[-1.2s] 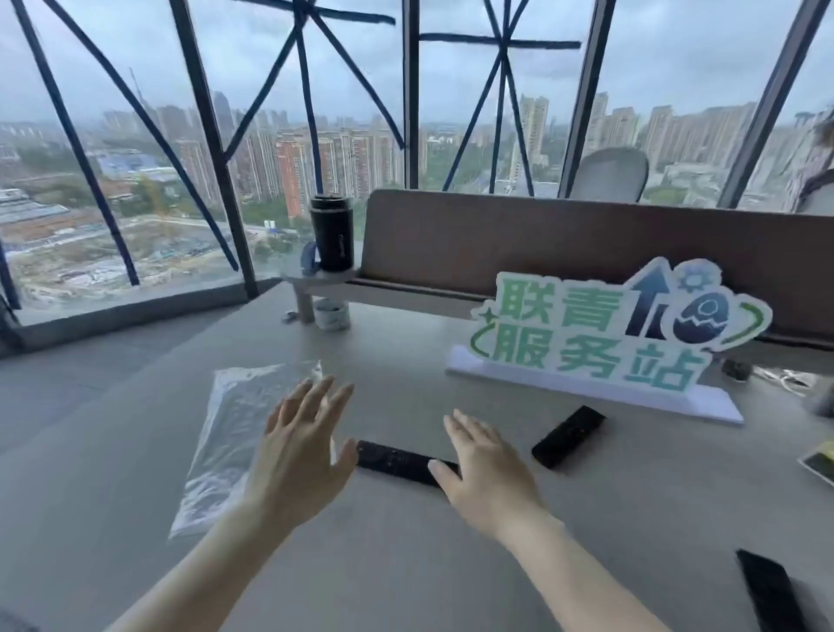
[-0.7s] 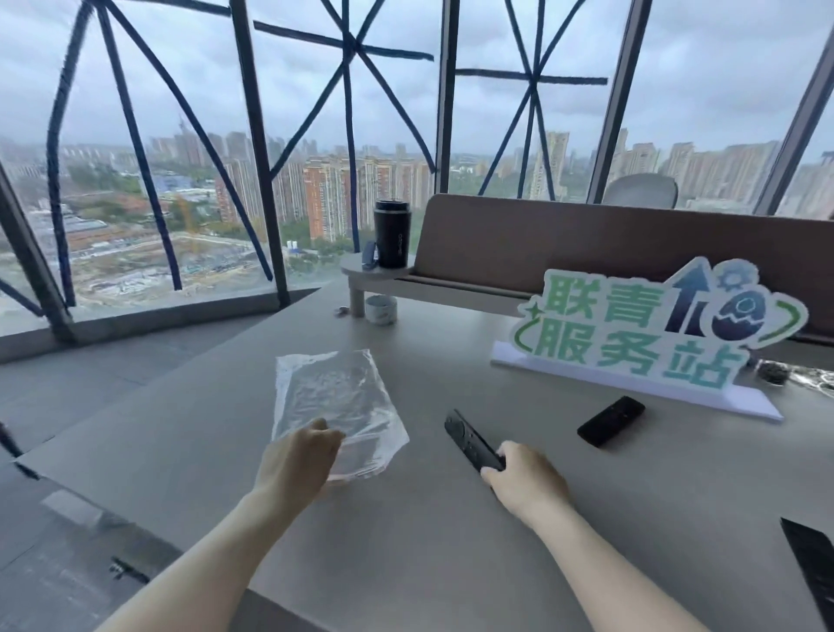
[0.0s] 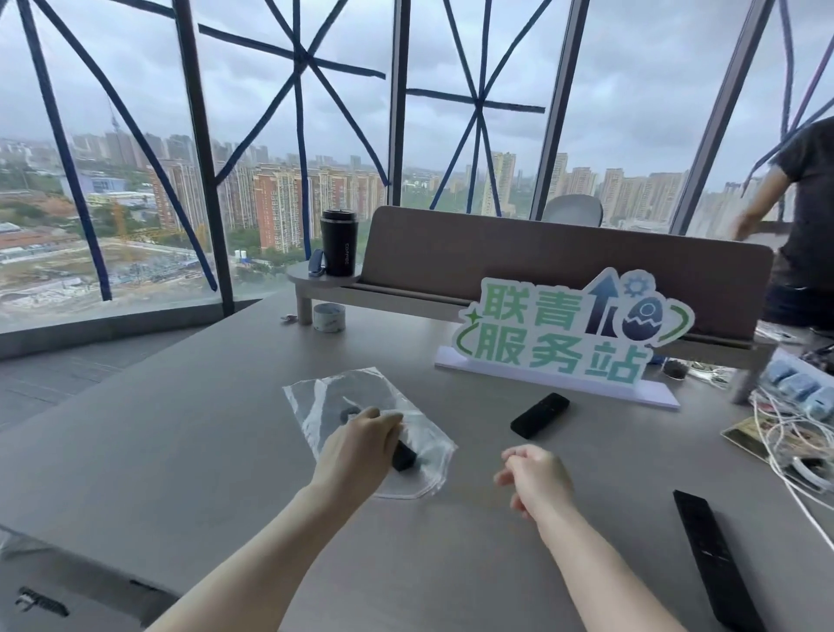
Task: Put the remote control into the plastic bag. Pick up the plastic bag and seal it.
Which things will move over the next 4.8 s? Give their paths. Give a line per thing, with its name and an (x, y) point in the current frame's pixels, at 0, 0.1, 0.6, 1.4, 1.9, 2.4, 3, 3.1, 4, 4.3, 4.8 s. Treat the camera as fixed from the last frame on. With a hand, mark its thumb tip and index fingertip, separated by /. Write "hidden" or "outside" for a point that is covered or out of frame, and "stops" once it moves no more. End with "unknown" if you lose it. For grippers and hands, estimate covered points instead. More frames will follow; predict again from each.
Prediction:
clear plastic zip bag: (371, 430) (373, 427) (382, 425) (392, 443) (414, 455) (391, 460) (408, 454) (439, 446) (589, 476) (615, 468) (622, 465)
black remote control: (380, 439) (380, 439) (380, 439) hidden hidden hidden hidden hidden (544, 530) (545, 522) (553, 524)
short black remote control: (540, 414) (540, 414) (526, 415) hidden hidden hidden hidden hidden (499, 520) (500, 501) (503, 504)
long black remote control: (715, 560) (715, 560) (715, 560) (715, 560) (665, 541) (443, 461) (430, 445) (441, 450) (597, 524) (605, 521) (608, 522)
left hand: (397, 422)/(395, 435) (402, 427)/(399, 434) (410, 424)/(410, 433) (437, 423)/(437, 437) (469, 449)/(470, 445) (442, 447)/(447, 448) (365, 473)/(390, 432) (366, 431)/(386, 402) (468, 338)/(465, 345) (532, 344)/(540, 346) (545, 334)/(544, 330)
right hand: (515, 461)/(502, 463) (544, 439)/(542, 460) (527, 435)/(530, 442) (546, 482)/(536, 503) (670, 559)/(690, 581) (510, 494)/(495, 490) (500, 446)/(479, 443) (515, 413)/(492, 413) (679, 325)/(647, 316) (569, 333)/(569, 317) (558, 324)/(564, 338)

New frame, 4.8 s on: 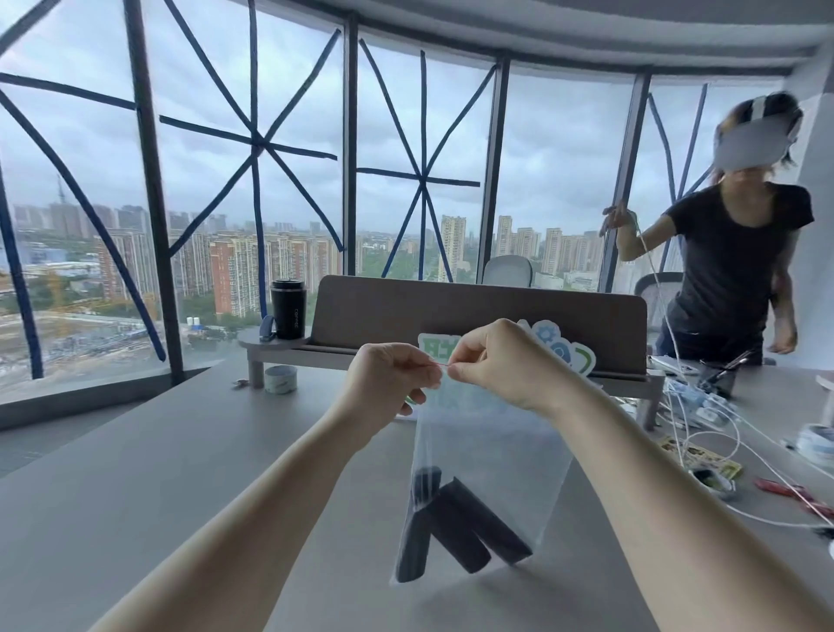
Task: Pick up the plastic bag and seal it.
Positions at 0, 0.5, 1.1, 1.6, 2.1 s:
clear plastic zip bag: (482, 469) (468, 467) (422, 461) (408, 463) (332, 363)
black remote control: (455, 534) (444, 537) (387, 531) (377, 531) (325, 402)
short black remote control: (418, 525) (403, 525) (350, 503) (340, 504) (299, 390)
long black remote control: (487, 521) (475, 527) (422, 530) (415, 528) (345, 394)
left hand: (439, 377)/(438, 374) (425, 366)/(430, 367) (358, 358)/(362, 358) (333, 356)/(335, 353) (272, 317)/(275, 310)
right hand: (447, 368)/(453, 379) (450, 357)/(454, 372) (502, 378)/(515, 395) (485, 358)/(503, 375) (381, 299)/(381, 312)

